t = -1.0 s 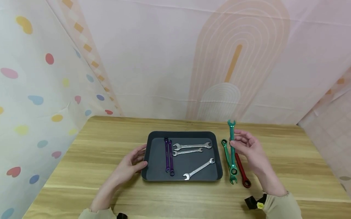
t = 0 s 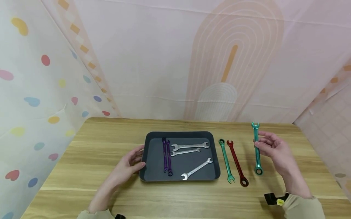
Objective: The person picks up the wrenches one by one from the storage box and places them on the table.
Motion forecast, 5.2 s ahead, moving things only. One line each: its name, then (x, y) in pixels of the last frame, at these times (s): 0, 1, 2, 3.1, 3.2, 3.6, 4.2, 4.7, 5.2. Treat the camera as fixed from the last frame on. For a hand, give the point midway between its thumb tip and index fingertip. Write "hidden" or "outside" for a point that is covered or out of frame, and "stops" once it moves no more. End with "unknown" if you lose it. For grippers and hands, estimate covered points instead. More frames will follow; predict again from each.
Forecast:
large green ratchet wrench: (257, 148) (251, 160) (248, 163) stops
right hand: (247, 138) (237, 148) (235, 151) stops

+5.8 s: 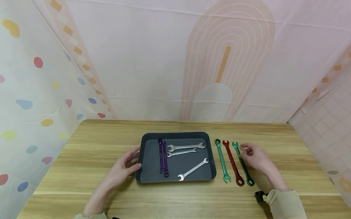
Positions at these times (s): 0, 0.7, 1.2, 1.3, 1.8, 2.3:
right hand: (231, 149) (223, 145) (214, 149) (213, 149) (203, 154) (188, 148)

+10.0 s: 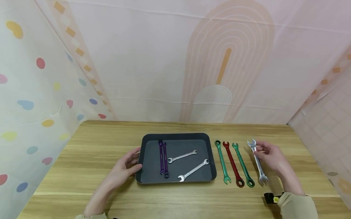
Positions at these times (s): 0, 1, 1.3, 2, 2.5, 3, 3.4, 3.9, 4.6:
right hand: (245, 147) (243, 150) (242, 149) (242, 150) (242, 150) (242, 150) (241, 150) (242, 150) (234, 147)

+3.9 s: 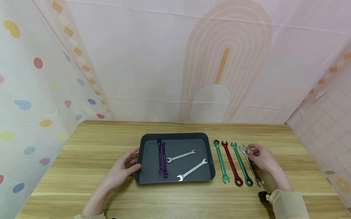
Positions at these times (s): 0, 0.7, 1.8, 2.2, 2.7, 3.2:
right hand: (240, 149) (233, 146) (213, 150) (205, 153) (190, 153) (172, 149)

